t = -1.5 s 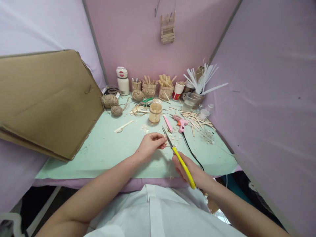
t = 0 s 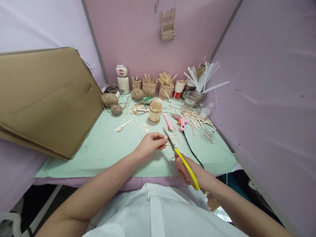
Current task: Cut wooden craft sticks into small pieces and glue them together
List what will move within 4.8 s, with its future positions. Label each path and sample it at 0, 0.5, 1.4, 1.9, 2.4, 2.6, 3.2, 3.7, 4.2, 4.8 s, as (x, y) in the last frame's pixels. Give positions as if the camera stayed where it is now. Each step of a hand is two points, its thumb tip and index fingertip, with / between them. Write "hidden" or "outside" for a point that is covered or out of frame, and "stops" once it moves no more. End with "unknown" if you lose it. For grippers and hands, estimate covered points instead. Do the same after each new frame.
yellow and red handled scissors: (177, 151) (179, 153) (183, 147) (183, 138) (183, 124) (184, 122) (179, 129) (167, 140) (162, 139) (157, 139)
small wooden craft stick piece: (166, 138) (166, 139) (166, 138) (165, 135) (167, 140) (166, 138) (160, 130) (152, 125) (151, 126) (147, 127)
left hand: (170, 140)/(167, 141) (170, 141)/(168, 142) (168, 139)/(166, 140) (167, 137)/(163, 134) (168, 140)/(167, 140) (167, 135)/(168, 139) (162, 131)/(160, 132) (155, 126)/(153, 128) (154, 127)/(152, 129) (150, 128)/(149, 130)
right hand: (173, 158)/(177, 167) (176, 161)/(184, 170) (181, 153)/(187, 163) (175, 146)/(182, 149) (168, 138)/(172, 137) (167, 135)/(172, 134) (170, 135)/(175, 141) (162, 149)/(169, 154) (157, 146)/(164, 152) (153, 147)/(162, 152)

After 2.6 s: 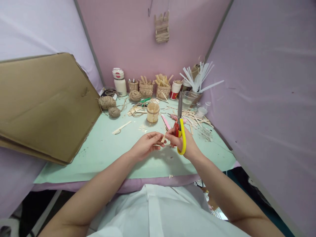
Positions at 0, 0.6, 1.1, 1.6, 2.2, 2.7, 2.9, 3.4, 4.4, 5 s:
yellow and red handled scissors: (180, 122) (175, 129) (165, 141) (159, 140) (155, 140) (151, 141) (151, 141) (151, 140) (175, 118) (172, 120)
small wooden craft stick piece: (163, 139) (157, 131) (149, 126) (148, 127) (144, 129) (141, 131) (141, 132) (141, 133) (140, 131) (133, 122)
left hand: (164, 136)/(165, 139) (159, 132)/(158, 133) (152, 127)/(151, 129) (151, 128)/(150, 130) (147, 129)/(146, 132) (144, 132)/(143, 135) (144, 133)/(143, 135) (143, 133)/(142, 135) (141, 128)/(137, 131) (135, 122)/(132, 123)
right hand: (164, 135)/(169, 135) (167, 136)/(172, 141) (160, 149)/(167, 154) (155, 147)/(162, 152) (151, 148)/(160, 153) (146, 148)/(159, 158) (147, 147)/(159, 159) (146, 147)/(159, 158) (165, 122)/(169, 125) (163, 125)/(168, 128)

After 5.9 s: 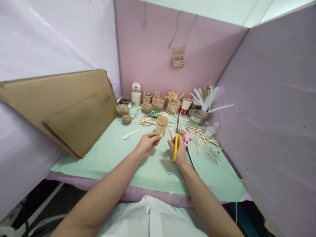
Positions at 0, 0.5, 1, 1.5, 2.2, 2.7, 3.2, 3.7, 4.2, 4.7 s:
yellow and red handled scissors: (177, 137) (180, 146) (173, 153) (173, 155) (176, 161) (178, 165) (180, 169) (184, 157) (189, 145) (190, 143)
small wooden craft stick piece: (161, 134) (163, 138) (165, 140) (166, 142) (167, 146) (168, 149) (168, 153) (168, 152) (171, 155) (172, 153)
left hand: (163, 136)/(161, 135) (165, 138)/(163, 140) (167, 141)/(165, 141) (168, 143)/(166, 143) (170, 148)/(168, 149) (170, 152)/(169, 152) (170, 155)/(169, 155) (170, 154)/(169, 153) (170, 157)/(170, 153) (174, 154)/(173, 156)
right hand: (168, 141)/(174, 143) (172, 152)/(177, 158) (168, 160)/(172, 165) (168, 162)/(172, 167) (172, 166)/(178, 175) (175, 171)/(181, 180) (178, 176)/(184, 184) unknown

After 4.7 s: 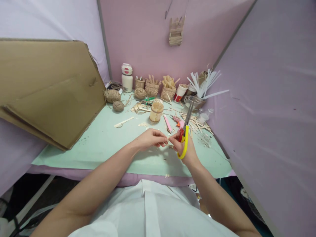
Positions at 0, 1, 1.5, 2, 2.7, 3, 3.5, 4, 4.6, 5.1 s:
yellow and red handled scissors: (185, 129) (168, 143) (168, 143) (169, 145) (175, 149) (182, 137) (184, 133) (183, 133) (175, 146) (174, 146)
small wooden craft stick piece: (168, 139) (162, 127) (161, 128) (162, 129) (164, 133) (167, 138) (168, 138) (169, 138) (166, 133) (166, 133)
left hand: (169, 140)/(168, 142) (164, 126)/(161, 129) (164, 128)/(161, 131) (164, 130)/(161, 133) (166, 136)/(165, 138) (168, 139)/(167, 141) (170, 138)/(168, 140) (170, 137)/(169, 138) (168, 133)/(168, 134) (169, 134)/(169, 134)
right hand: (169, 137)/(174, 138) (162, 149)/(167, 154) (162, 148)/(167, 155) (165, 149)/(169, 157) (172, 154)/(178, 159) (169, 145)/(176, 144) (168, 140)/(175, 139) (169, 139)/(174, 141) (170, 153)/(176, 148) (170, 153)/(177, 149)

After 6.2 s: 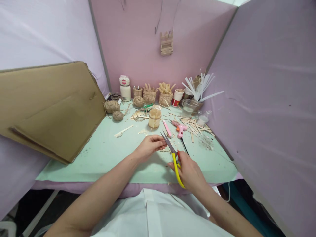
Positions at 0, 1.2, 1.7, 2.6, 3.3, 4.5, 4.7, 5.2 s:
yellow and red handled scissors: (175, 153) (179, 161) (180, 163) (183, 142) (180, 154) (177, 154) (177, 154) (179, 156)
small wooden craft stick piece: (165, 141) (167, 147) (168, 148) (171, 153) (169, 144) stops
left hand: (167, 142)/(167, 143) (169, 150)/(169, 151) (169, 151)/(169, 153) (172, 152)/(173, 157) (170, 146)/(169, 147) (170, 145)/(169, 144) stops
right hand: (173, 161)/(177, 160) (178, 170)/(185, 172) (179, 171)/(187, 174) (172, 151)/(177, 150) (176, 164)/(184, 164) (175, 163)/(180, 161) (175, 164)/(180, 162) (179, 165)/(181, 163)

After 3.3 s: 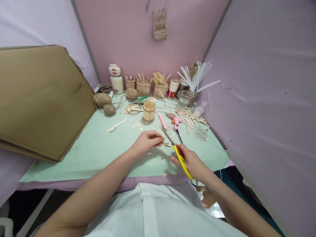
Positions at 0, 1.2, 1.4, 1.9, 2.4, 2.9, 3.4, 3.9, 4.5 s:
yellow and red handled scissors: (175, 147) (172, 147) (172, 147) (174, 149) (176, 152) (178, 153) (180, 139) (173, 125) (173, 125)
left hand: (165, 139)/(164, 140) (165, 138)/(164, 137) (165, 138)/(164, 137) (165, 139)/(165, 138) (165, 141)/(166, 140) (166, 142)/(165, 143) (165, 137)/(164, 138) (165, 138)/(164, 137) (160, 135)/(158, 137)
right hand: (171, 157)/(179, 156) (170, 156)/(175, 154) (170, 156)/(175, 154) (174, 158)/(177, 155) (176, 160)/(178, 158) (176, 160)/(181, 160) (174, 147)/(178, 150) (163, 136)/(169, 133) (164, 134)/(168, 135)

